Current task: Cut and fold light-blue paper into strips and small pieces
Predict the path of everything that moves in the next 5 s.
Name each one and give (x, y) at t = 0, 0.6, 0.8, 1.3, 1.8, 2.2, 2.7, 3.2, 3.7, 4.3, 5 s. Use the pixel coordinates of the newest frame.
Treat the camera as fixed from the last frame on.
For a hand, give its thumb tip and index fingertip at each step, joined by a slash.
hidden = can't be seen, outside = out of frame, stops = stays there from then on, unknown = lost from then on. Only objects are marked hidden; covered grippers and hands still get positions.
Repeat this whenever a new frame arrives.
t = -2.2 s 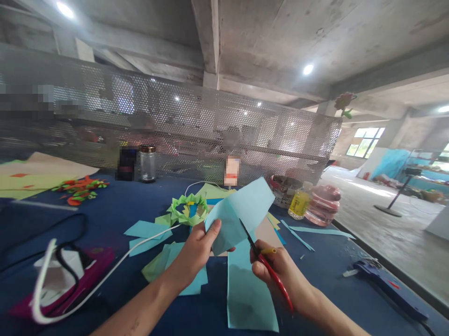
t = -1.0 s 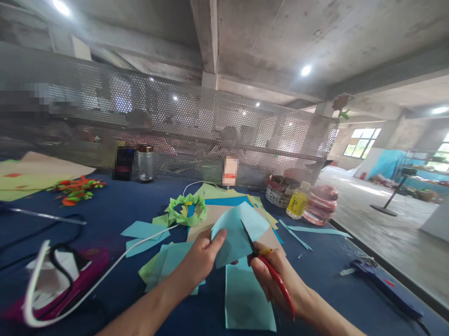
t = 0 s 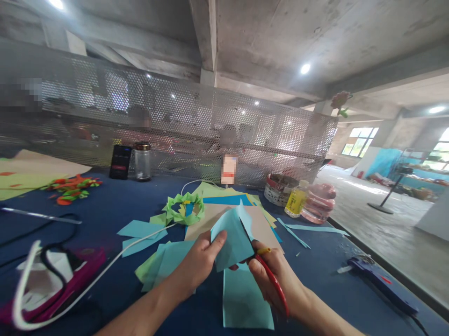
red and yellow handled scissors: (262, 259) (273, 259) (273, 258) (272, 258) (276, 257) (277, 257) (277, 256) (279, 259) (288, 234) (306, 251) (306, 251)
light-blue paper strip: (246, 218) (251, 221) (251, 219) (250, 221) (253, 223) (251, 224) (249, 223) (254, 223) (254, 223) (258, 236) (259, 223)
small light-blue paper square: (231, 242) (234, 247) (234, 246) (234, 247) (237, 252) (237, 252) (238, 253) (238, 255) (229, 240) (228, 242) (231, 243)
left hand: (233, 228)/(239, 236) (238, 233)/(242, 248) (237, 234)/(243, 243) (238, 234)/(243, 244) (242, 240)/(247, 250) (242, 240)/(246, 252) (243, 241)/(248, 252) (245, 242)/(246, 253) (232, 230)/(235, 234) (232, 232)/(236, 236) (234, 233)/(239, 236)
right hand: (248, 260)/(241, 270) (252, 260)/(242, 270) (250, 259)/(242, 269) (250, 260)/(247, 269) (253, 256)/(249, 268) (254, 257)/(252, 268) (256, 257)/(252, 268) (254, 253)/(255, 265) (279, 230)/(284, 234) (251, 246)/(260, 224) (260, 218)/(258, 215)

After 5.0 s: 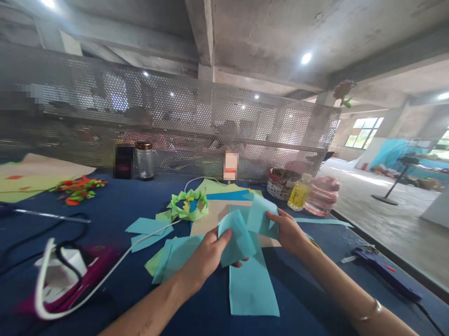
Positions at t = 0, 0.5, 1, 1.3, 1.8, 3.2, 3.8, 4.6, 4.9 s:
light-blue paper strip: (262, 217) (259, 228) (257, 227) (259, 216) (267, 215) (273, 227) (254, 214) (244, 218) (242, 221)
small light-blue paper square: (236, 237) (190, 231) (163, 235) (217, 220) (234, 229) (232, 247) (225, 234) stops
small light-blue paper square: hidden (190, 257) (187, 247) stops
left hand: (238, 227)/(243, 230) (197, 242)/(183, 236) (171, 211)/(160, 222) (224, 222)/(222, 223) (238, 226)/(238, 225) (244, 229)/(248, 225) (234, 220)/(236, 216) (237, 224)/(242, 221) (238, 228)/(245, 225)
right hand: (263, 212)/(261, 210) (263, 218)/(262, 215) (260, 220)/(260, 216) (262, 217)/(260, 215) (259, 224)/(256, 221) (248, 239)/(246, 240) (240, 252)/(241, 246) (246, 238)/(252, 245) (247, 236)/(251, 242)

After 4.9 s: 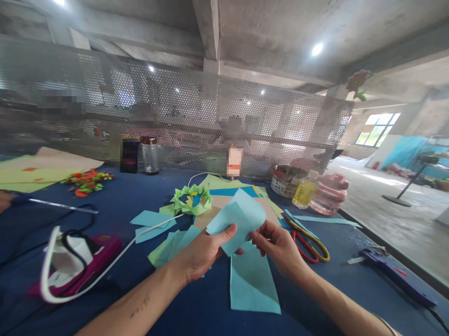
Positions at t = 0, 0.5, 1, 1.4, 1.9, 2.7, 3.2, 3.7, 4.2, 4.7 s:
red and yellow handled scissors: (302, 238) (302, 238) (302, 238) (302, 238) (302, 238) (290, 220) (281, 230) (268, 244) stops
light-blue paper strip: (244, 216) (244, 215) (246, 216) (250, 213) (253, 212) (244, 199) (234, 189) (247, 197) (250, 200) (250, 199)
small light-blue paper square: (227, 231) (229, 230) (229, 231) (231, 231) (231, 231) (222, 220) (216, 211) (224, 219) stops
left hand: (240, 223)/(248, 221) (242, 224)/(248, 214) (242, 225)/(248, 218) (243, 224)/(248, 220) (239, 223)/(239, 234) (230, 214)/(235, 219) (223, 205)/(230, 211) (230, 211)/(237, 212) (234, 216)/(241, 216) (235, 215)/(242, 219)
right hand: (250, 232)/(254, 238) (252, 232)/(258, 239) (252, 232)/(256, 236) (260, 223)/(258, 229) (290, 206)/(288, 209) (284, 219)/(280, 210) unknown

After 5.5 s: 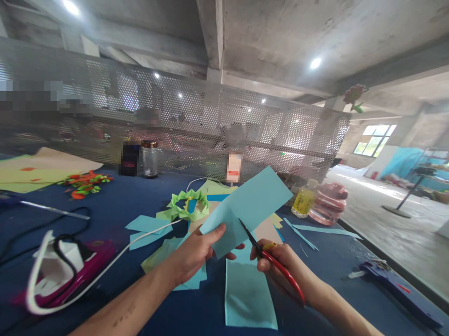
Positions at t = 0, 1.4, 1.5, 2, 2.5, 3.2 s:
light-blue paper strip: (249, 207) (262, 215) (262, 215) (261, 217) stops
small light-blue paper square: (223, 231) (229, 241) (230, 241) (231, 242) (235, 247) (235, 249)
left hand: (231, 223)/(237, 221) (240, 232)/(247, 242) (240, 232)/(246, 242) (241, 232)/(247, 245) (243, 239)/(252, 246) (244, 239)/(253, 249)
right hand: (253, 260)/(254, 264) (256, 260)/(245, 270) stops

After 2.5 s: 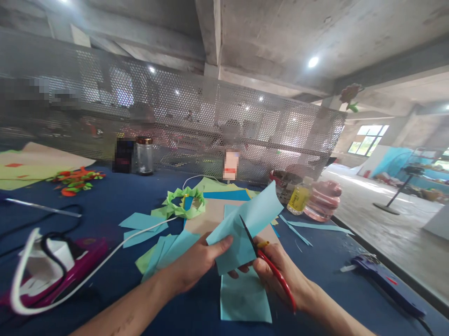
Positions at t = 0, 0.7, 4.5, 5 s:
red and yellow handled scissors: (262, 256) (264, 256) (262, 271) (267, 252)
light-blue paper strip: (257, 215) (255, 215) (220, 219) (220, 201)
small light-blue paper square: (231, 244) (231, 245) (204, 215) (186, 199)
left hand: (239, 235)/(248, 242) (240, 236)/(249, 245) (224, 214)/(226, 217) (195, 200)/(195, 212)

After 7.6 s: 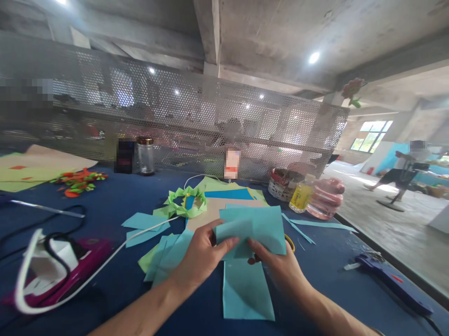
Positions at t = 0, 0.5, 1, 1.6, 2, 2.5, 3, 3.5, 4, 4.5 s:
light-blue paper strip: (261, 230) (253, 237) (254, 235) (257, 248) (254, 248) (243, 236) (247, 247) stops
small light-blue paper square: (234, 239) (229, 252) (230, 251) (235, 255) (235, 255) (232, 248) (237, 256) (237, 252) stops
left hand: (242, 235)/(236, 224) (244, 240)/(245, 235) (244, 245)/(251, 235) (246, 249)/(255, 240) (245, 246)/(253, 240) (242, 237)/(250, 227) (246, 243)/(256, 244) (244, 237)/(254, 243) (241, 235)/(254, 240) (238, 229)/(248, 254)
right hand: (249, 237)/(251, 242) (244, 248)/(247, 252) (248, 241)/(256, 251) (267, 226)/(261, 222) (263, 229)/(260, 222) (253, 237)/(255, 237) (253, 237)/(259, 246) (254, 235)/(261, 247) (253, 236)/(259, 240) (254, 238)/(263, 246)

